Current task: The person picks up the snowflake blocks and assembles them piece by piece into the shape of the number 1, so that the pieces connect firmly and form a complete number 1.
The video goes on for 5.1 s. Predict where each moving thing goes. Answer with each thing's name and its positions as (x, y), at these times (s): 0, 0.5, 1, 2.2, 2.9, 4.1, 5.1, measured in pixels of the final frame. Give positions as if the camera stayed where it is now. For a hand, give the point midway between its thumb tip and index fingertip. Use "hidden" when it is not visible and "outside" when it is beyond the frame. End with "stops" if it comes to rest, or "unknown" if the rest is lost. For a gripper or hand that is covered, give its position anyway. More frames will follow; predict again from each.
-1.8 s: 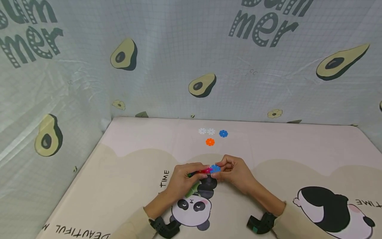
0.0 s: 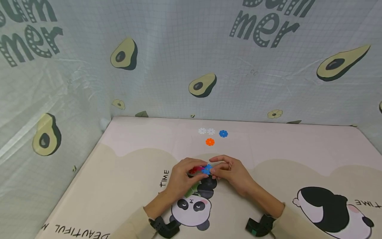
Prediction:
orange snowflake block: (210, 142) (210, 142) (210, 142) (210, 141) (211, 143) (216, 155) (216, 165)
right hand: (208, 165) (215, 150) (214, 138) (208, 139) (207, 143) (213, 153) (212, 164)

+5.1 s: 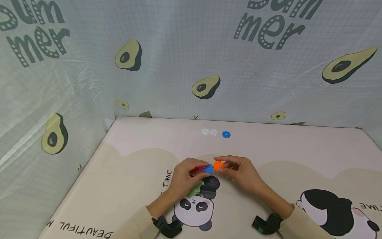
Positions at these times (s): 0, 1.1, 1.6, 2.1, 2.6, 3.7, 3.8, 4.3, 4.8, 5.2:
orange snowflake block: (218, 166) (217, 170) (217, 171) (217, 172) (216, 170) (212, 166) stops
right hand: (215, 165) (212, 169) (212, 171) (211, 172) (211, 170) (215, 166) (216, 165) (215, 141) (213, 133) (211, 133)

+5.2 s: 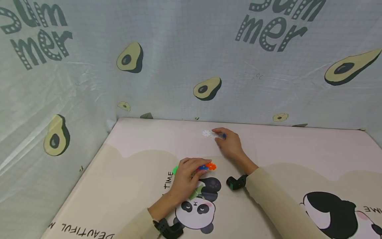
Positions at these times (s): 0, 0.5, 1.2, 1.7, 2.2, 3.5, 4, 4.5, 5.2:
white snowflake block: (215, 135) (216, 136) (218, 143) (220, 156) (219, 163) (219, 167) (219, 168) (219, 168) (217, 166)
right hand: (212, 135) (212, 136) (215, 142) (217, 154) (217, 161) (216, 167) stops

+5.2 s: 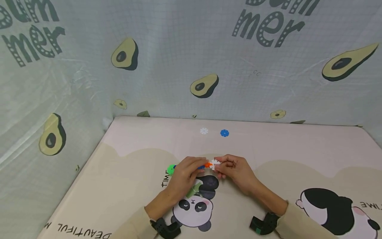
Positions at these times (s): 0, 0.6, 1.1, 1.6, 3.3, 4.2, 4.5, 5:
orange snowflake block: (208, 165) (204, 166) (202, 168) stops
white snowflake block: (214, 164) (211, 167) stops
blue snowflake block: (224, 133) (224, 133) (224, 133) (224, 133) (224, 134) (224, 144) (221, 153) (220, 162)
right hand: (212, 164) (211, 165) (210, 166) (218, 149) (223, 132) (223, 143) (221, 153) (219, 162)

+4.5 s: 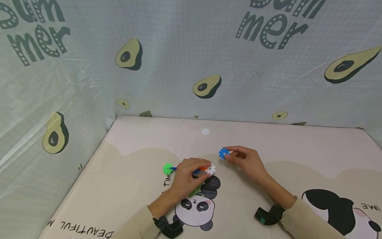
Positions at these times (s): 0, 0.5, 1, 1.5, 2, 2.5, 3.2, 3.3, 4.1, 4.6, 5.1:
blue snowflake block: (224, 153) (223, 162) (220, 166) (220, 168) (219, 169) (218, 171) (216, 171) (216, 171) (214, 169) stops
right hand: (223, 153) (221, 162) (219, 167) (218, 170) (217, 171) (216, 173) (216, 171) (216, 172) (217, 148) (208, 137) (204, 133)

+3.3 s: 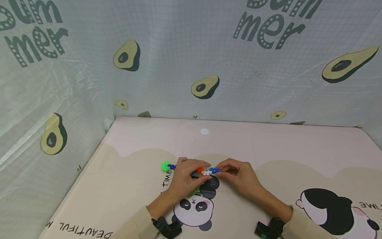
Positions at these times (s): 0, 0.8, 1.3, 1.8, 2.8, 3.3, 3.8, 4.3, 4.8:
white snowflake block: (205, 131) (205, 131) (205, 131) (205, 131) (204, 134) (208, 136) (214, 142) (222, 158) (219, 166)
right hand: (215, 172) (215, 148) (207, 137) (203, 133) (201, 135) (204, 136) (211, 142) (219, 158) (217, 165)

